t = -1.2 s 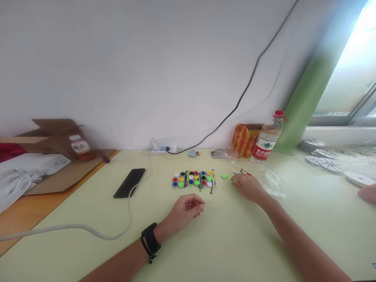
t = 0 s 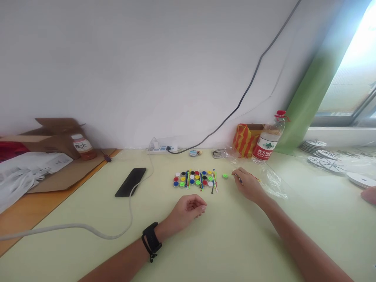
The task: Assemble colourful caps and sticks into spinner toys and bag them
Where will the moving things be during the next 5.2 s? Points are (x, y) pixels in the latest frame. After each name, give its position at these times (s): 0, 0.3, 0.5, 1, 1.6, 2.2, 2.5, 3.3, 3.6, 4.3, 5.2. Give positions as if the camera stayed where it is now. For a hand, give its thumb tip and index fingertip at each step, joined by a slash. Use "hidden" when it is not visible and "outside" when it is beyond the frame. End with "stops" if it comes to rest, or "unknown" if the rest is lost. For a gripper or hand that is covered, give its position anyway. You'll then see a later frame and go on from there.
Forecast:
green round cap: (226, 177) (226, 177) (226, 177) (226, 195) (206, 214) (203, 205) (202, 204) (204, 208) (203, 208) (202, 199) (202, 199)
green arrow stick: hidden hidden hidden hidden (210, 207) (202, 205) (201, 204) (205, 208) (204, 208) (204, 201) (204, 201)
left hand: (208, 208)/(206, 210) (208, 208)/(206, 211) (208, 209)/(206, 211) (209, 212)/(208, 210) (209, 219)/(208, 214) (208, 211)/(209, 204) (208, 209)/(211, 207) (209, 212)/(208, 212) (208, 212)/(207, 210) (203, 201)/(199, 195) (203, 200)/(199, 196)
right hand: (236, 177)/(232, 177) (236, 177)/(232, 177) (236, 178)/(232, 178) (237, 190)/(239, 195) (220, 203)/(216, 209) (209, 204)/(205, 207) (208, 207)/(210, 207) (209, 210)/(212, 209) (208, 207)/(211, 207) (209, 202)/(211, 207) (209, 202)/(207, 181)

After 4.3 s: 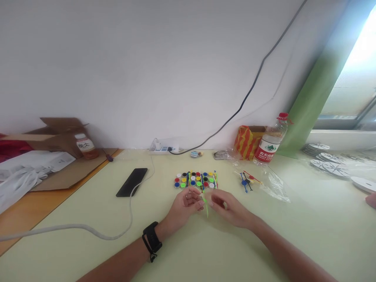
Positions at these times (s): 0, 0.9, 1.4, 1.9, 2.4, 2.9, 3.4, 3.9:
right hand: (211, 203)/(213, 209) (211, 204)/(209, 182) (210, 204)/(218, 207) (210, 206)/(206, 188) (217, 197)/(213, 199) (213, 203)/(212, 203) (211, 206)/(203, 196) (214, 203)/(218, 213)

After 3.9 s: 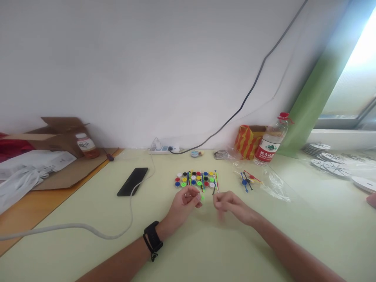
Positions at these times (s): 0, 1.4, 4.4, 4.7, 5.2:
blue arrow spinner: (246, 182) (237, 187) (219, 229) stops
green round cap: (203, 197) (206, 217) (205, 220) stops
green arrow stick: (203, 197) (209, 214) (204, 220) stops
clear plastic bag: (277, 187) (277, 187) (268, 176) (244, 160) (206, 157)
left hand: (203, 196)/(199, 195) (209, 223)/(220, 214) (207, 221)/(219, 205) (214, 195)/(210, 174) (206, 156)/(201, 149)
right hand: (215, 203)/(218, 213) (236, 188)/(229, 179) (270, 181)/(273, 170) (251, 175)/(248, 151) (214, 170)/(210, 149)

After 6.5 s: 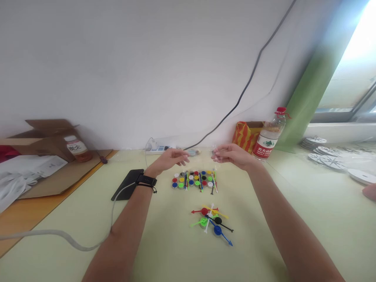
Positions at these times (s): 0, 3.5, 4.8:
clear plastic bag: (200, 161) (207, 157) (198, 175)
left hand: (189, 156)/(191, 159) (186, 129)/(199, 144) (200, 169)/(208, 173)
right hand: (216, 155)/(215, 154) (216, 156)/(209, 144) (203, 187)/(195, 176)

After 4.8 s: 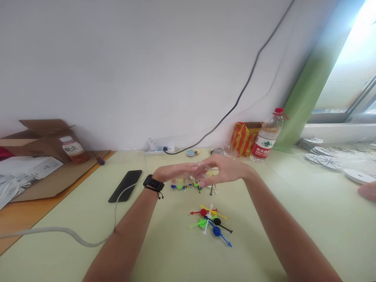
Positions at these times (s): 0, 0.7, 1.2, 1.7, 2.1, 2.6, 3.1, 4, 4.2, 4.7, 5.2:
yellow arrow spinner: (214, 214) (214, 214) (214, 214) (214, 214) (218, 207) (225, 153) (194, 171) hidden hidden hidden hidden
red arrow spinner: (203, 212) (203, 212) (203, 212) (203, 212) (203, 212) (203, 212) (203, 212) (192, 189) (213, 150) (209, 159) (199, 161)
clear plastic bag: (197, 175) (196, 172) (192, 169) (190, 169) (190, 171) (190, 171) (191, 170) (188, 171) (189, 171) (190, 169) (190, 167)
left hand: (199, 169)/(207, 174) (197, 177)/(208, 166) (193, 170)/(203, 160) (192, 173)/(197, 157) (194, 177)/(199, 160) (194, 174)/(203, 162) (194, 169)/(205, 162) (192, 173)/(201, 166) (192, 170)/(201, 165) (194, 169)/(205, 162) (197, 170)/(207, 162)
right hand: (202, 188)/(194, 177) (206, 167)/(200, 164) (207, 160)/(204, 159) (206, 213)/(204, 209) (219, 200)/(212, 199) (232, 149)/(231, 145) (214, 153)/(211, 153) (199, 178)/(193, 176) (224, 143)/(221, 139) (216, 154)/(215, 153) (204, 153)/(206, 155)

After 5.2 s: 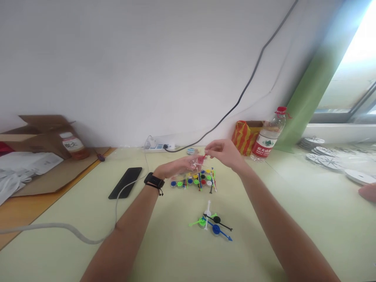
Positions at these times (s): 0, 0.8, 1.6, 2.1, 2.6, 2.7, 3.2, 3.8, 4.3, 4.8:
red arrow spinner: (200, 159) (199, 157) (191, 166) (191, 166) (192, 166) (192, 166) (192, 164) (192, 169) (197, 168) (194, 187)
black arrow spinner: (216, 219) (216, 219) (217, 215) (216, 196) (215, 142) (209, 147) (209, 151) (202, 173) (202, 163) (196, 179)
white arrow spinner: (207, 213) (207, 213) (207, 215) (208, 196) (215, 138) (208, 142) (207, 146) (190, 178) (209, 179) (207, 185)
clear plastic bag: (191, 165) (190, 164) (187, 168) (187, 167) (186, 167) (187, 167) (187, 165) (188, 171) (197, 171) (195, 184)
left hand: (198, 168)/(208, 160) (198, 170)/(207, 157) (194, 168)/(202, 159) (196, 168)/(204, 161) (195, 160)/(205, 157) (196, 159)/(204, 155) (198, 159)/(206, 154) (204, 164)/(209, 164) (204, 179)/(212, 169) (208, 190)/(206, 182)
right hand: (205, 152)/(207, 153) (205, 147)/(208, 148) (212, 226)/(208, 214) (214, 198)/(212, 194) (222, 138)/(224, 137) (213, 142)/(216, 142) (213, 146)/(215, 146) (209, 170)/(204, 165) (216, 144)/(210, 144) (215, 192)/(215, 197)

